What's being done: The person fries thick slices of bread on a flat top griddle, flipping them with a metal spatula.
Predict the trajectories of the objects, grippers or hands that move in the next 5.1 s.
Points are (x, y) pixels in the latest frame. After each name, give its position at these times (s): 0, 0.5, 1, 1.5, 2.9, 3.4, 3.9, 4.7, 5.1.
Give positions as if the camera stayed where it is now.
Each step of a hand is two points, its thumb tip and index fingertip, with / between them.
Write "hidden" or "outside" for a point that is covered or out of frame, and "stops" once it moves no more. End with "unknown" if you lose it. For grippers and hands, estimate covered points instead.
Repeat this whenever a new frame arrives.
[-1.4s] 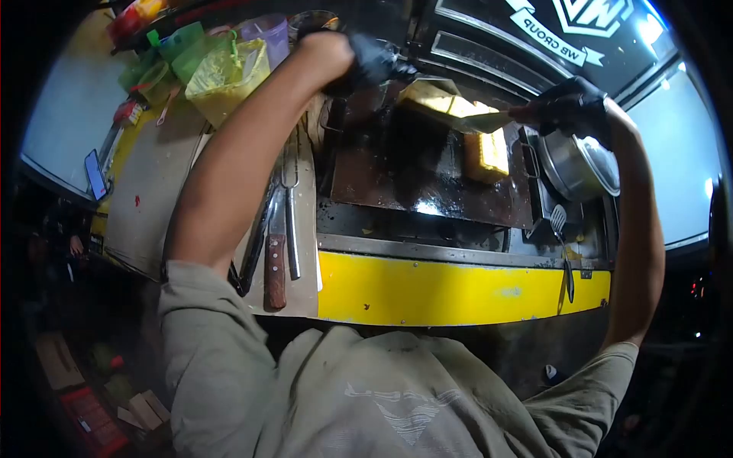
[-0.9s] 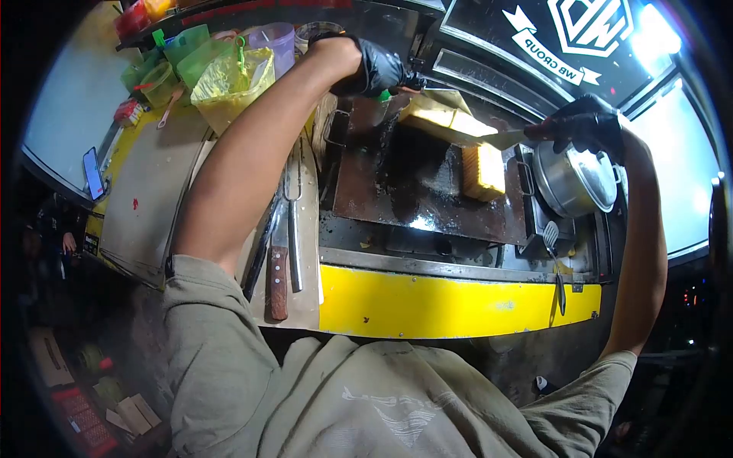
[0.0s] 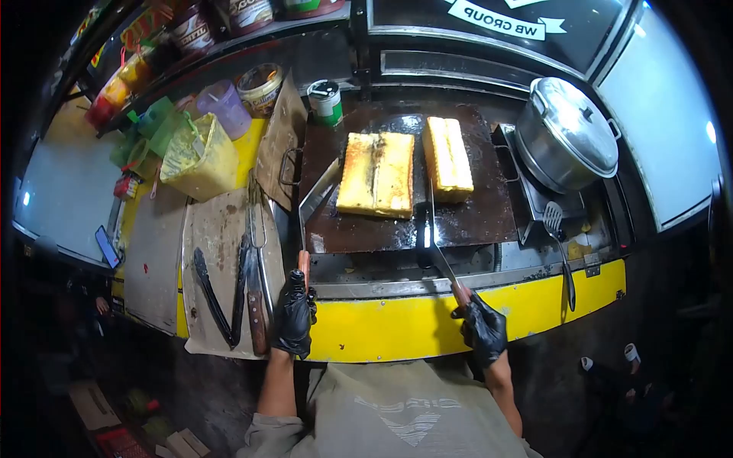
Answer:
metal spatula with orange-brown handle: (305, 213) (298, 207) (313, 189) (323, 208) (289, 228) (300, 234) (335, 214) (317, 242) (339, 237)
wide metal spatula with dark wooden handle: (434, 240) (388, 194) (407, 194) (429, 213) (414, 173) (420, 221) (435, 187) (508, 254) (508, 230)
wide double slab of toasted bread: (377, 174) (347, 172) (362, 158) (351, 179) (351, 179) (351, 179) (371, 167) stops
left hand: (295, 274)/(306, 271) (307, 259)/(317, 254) (321, 237)/(333, 254) (314, 258)/(333, 277) (294, 269)/(318, 284) (299, 286)/(320, 310) (329, 258)/(344, 268) (322, 301)/(344, 320) (352, 302)/(368, 314)
right hand: (468, 306)/(463, 289) (425, 238)/(417, 234) (434, 222)/(427, 218) (462, 256)/(449, 252) (486, 202)/(468, 184) (464, 277)/(452, 263) (459, 222)/(442, 230) (523, 311)/(529, 296) (507, 290)/(525, 268)

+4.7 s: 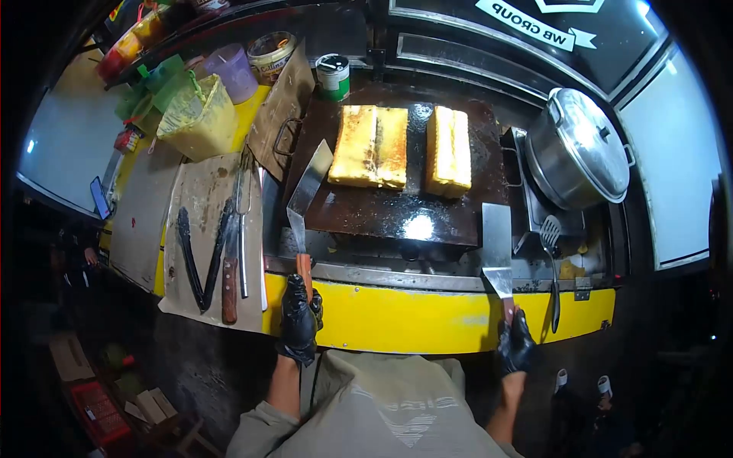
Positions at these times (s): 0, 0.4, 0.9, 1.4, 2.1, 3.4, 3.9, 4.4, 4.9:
metal spatula with orange-brown handle: (297, 215) (320, 214) (352, 221) (384, 209) (443, 195) (404, 207) (293, 169) (325, 175) (319, 202)
wide metal spatula with dark wooden handle: (497, 261) (501, 235) (504, 238) (507, 242) (504, 209) (516, 217) (445, 247) (416, 196) (436, 249)
wide double slab of toasted bread: (370, 147) (370, 147) (370, 147) (370, 147) (370, 147) (370, 147) (370, 147) (379, 148) (394, 151)
narrow thick block of bread: (448, 150) (448, 150) (448, 150) (448, 150) (459, 154) (466, 152) stops
left hand: (293, 277)/(312, 301) (322, 283)/(338, 299) (350, 288)/(365, 308) (368, 277)/(382, 285) (447, 268)/(435, 242) (401, 283)/(406, 276) (308, 230)/(301, 209) (334, 229)/(339, 222) (318, 265)/(325, 251)
right hand: (502, 323)/(511, 309) (490, 298)/(513, 279) (493, 306)/(515, 285) (504, 297)/(515, 278) (491, 267)/(500, 241) (532, 285)/(532, 262) (480, 306)/(482, 280) (455, 248)/(441, 233) (476, 313)/(480, 287)

